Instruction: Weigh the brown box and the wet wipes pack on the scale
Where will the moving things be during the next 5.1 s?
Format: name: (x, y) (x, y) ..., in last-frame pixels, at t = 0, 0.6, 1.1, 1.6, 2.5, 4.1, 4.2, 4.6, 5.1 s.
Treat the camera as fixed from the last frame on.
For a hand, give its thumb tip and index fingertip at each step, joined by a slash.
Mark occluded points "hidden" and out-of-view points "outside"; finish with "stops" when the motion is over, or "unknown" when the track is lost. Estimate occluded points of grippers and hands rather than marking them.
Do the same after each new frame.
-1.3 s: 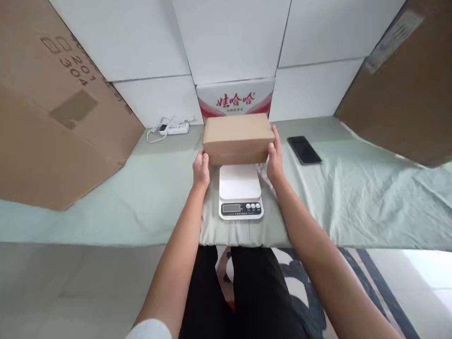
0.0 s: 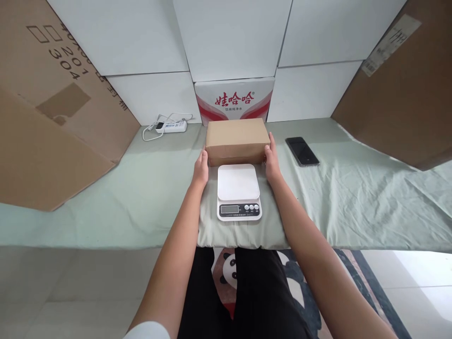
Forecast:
brown cardboard box: (237, 141) (242, 149) (243, 163) (240, 158) (236, 141) (236, 141) (236, 141) (236, 141) (239, 149)
left hand: (203, 150)/(211, 145) (199, 176)/(209, 159) (199, 190)/(211, 174) (189, 181)/(204, 164) (200, 148)/(208, 144) (185, 154)/(175, 164) unknown
right hand: (266, 145)/(269, 131) (278, 169)/(285, 141) (282, 183)/(288, 157) (285, 176)/(286, 148) (265, 143)/(266, 128) (277, 141)/(289, 156) (279, 141)/(291, 155) (265, 142)/(262, 132) (273, 163)/(281, 136)

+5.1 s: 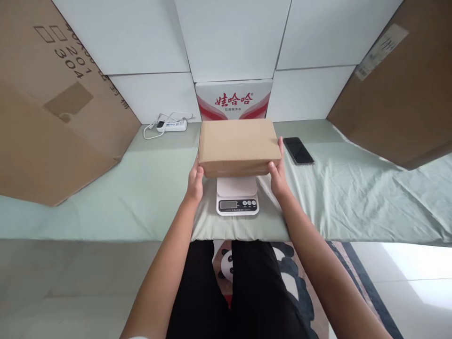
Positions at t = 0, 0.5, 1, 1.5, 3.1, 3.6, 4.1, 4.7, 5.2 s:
brown cardboard box: (238, 148) (241, 164) (242, 164) (242, 164) (237, 140) (237, 140) (237, 140) (237, 145) (241, 162)
left hand: (200, 166)/(208, 154) (201, 182)/(210, 165) (195, 183)/(199, 163) (200, 186)/(208, 170) (197, 146)/(199, 140) (199, 146)/(206, 140) (205, 147)/(213, 143) (196, 168)/(205, 154) (198, 186)/(207, 168)
right hand: (269, 161)/(278, 136) (273, 178)/(281, 151) (282, 179)/(291, 152) (279, 181)/(281, 155) (276, 144)/(290, 126) (269, 145)/(270, 129) (264, 146)/(264, 129) (272, 163)/(274, 136) (275, 179)/(281, 154)

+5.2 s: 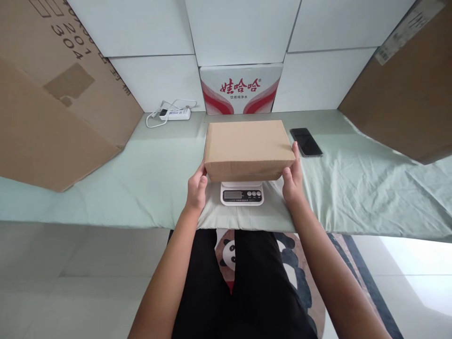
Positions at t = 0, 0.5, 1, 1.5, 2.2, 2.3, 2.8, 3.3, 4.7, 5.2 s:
brown cardboard box: (248, 151) (249, 151) (249, 151) (248, 113) (243, 129) stops
left hand: (204, 174)/(212, 156) (204, 175)/(210, 156) (202, 175)/(211, 157) (201, 132)/(213, 128) (209, 135)/(215, 134) (204, 134)/(210, 132) (200, 132)/(206, 130) (202, 132)/(208, 130) (204, 132)/(202, 147) (210, 135)/(216, 139)

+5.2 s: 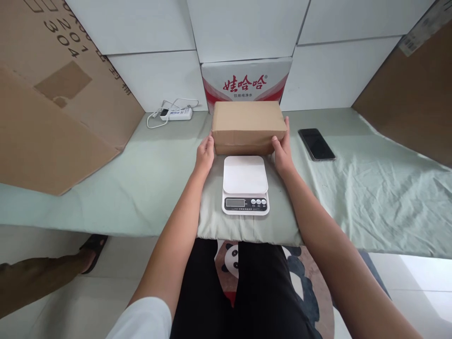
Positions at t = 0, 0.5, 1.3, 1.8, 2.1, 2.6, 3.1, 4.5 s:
brown cardboard box: (248, 128) (251, 137) (251, 159) (250, 159) (251, 161) (248, 160) (249, 159) (247, 131)
right hand: (273, 136)/(281, 115) (286, 157)/(298, 126) (293, 179)/(304, 147) (290, 180)/(299, 148) (288, 181)/(298, 150) (286, 182)/(293, 153) (288, 179)/(297, 150) (271, 140)/(281, 119)

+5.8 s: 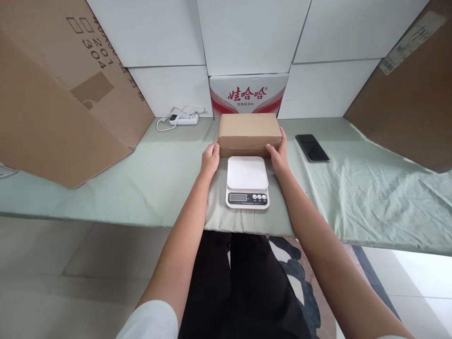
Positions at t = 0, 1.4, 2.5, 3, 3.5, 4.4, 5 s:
brown cardboard box: (249, 136) (248, 136) (249, 135) (249, 135) (249, 136) (256, 156) (254, 157)
right hand: (265, 144)/(279, 126) (254, 196)/(270, 160) (262, 146)/(269, 134) (262, 147)/(270, 133) (262, 147)/(274, 129) (286, 179)/(303, 148) (334, 173)/(357, 153)

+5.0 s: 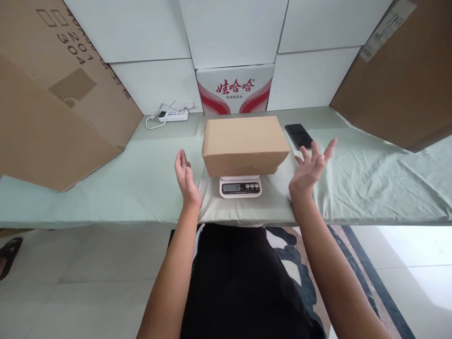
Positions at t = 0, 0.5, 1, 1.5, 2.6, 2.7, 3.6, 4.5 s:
brown cardboard box: (244, 146) (244, 146) (244, 146) (244, 146) (245, 146) (245, 146) (243, 112) (239, 126)
left hand: (187, 166)/(181, 149) (183, 165)/(184, 151) (186, 165)/(192, 152) unknown
right hand: (318, 155)/(340, 136) (308, 152)/(306, 140) (302, 152)/(300, 139) (300, 151)/(296, 140) (290, 155)/(284, 140) (290, 155)/(283, 140) (279, 121)/(284, 98) (284, 124)/(297, 108)

